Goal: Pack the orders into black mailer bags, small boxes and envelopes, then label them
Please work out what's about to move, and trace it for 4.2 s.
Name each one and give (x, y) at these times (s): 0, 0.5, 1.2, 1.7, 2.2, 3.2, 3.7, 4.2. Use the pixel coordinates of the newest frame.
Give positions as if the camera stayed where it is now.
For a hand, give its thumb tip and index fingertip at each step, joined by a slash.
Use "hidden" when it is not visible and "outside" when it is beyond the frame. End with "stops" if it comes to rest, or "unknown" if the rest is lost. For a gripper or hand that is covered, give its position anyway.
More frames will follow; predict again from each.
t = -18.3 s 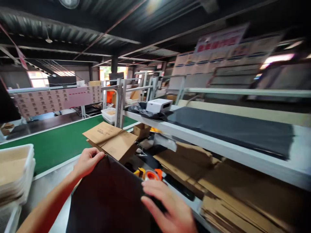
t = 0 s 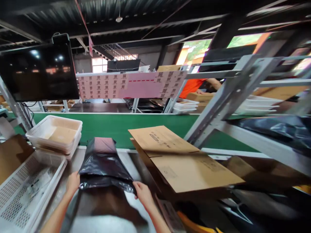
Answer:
black plastic mailer bag: (103, 165) (105, 201) (104, 199) (105, 197) (105, 196) (104, 194) (104, 199) (104, 196)
left hand: (79, 181)/(83, 183) outside outside outside outside outside outside/(69, 219) (74, 226)/(87, 223)
right hand: (131, 180)/(135, 190) outside outside outside outside outside unknown

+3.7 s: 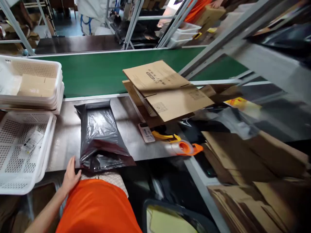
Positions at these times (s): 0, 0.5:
left hand: (78, 169)/(75, 157) (81, 160)/(91, 156)

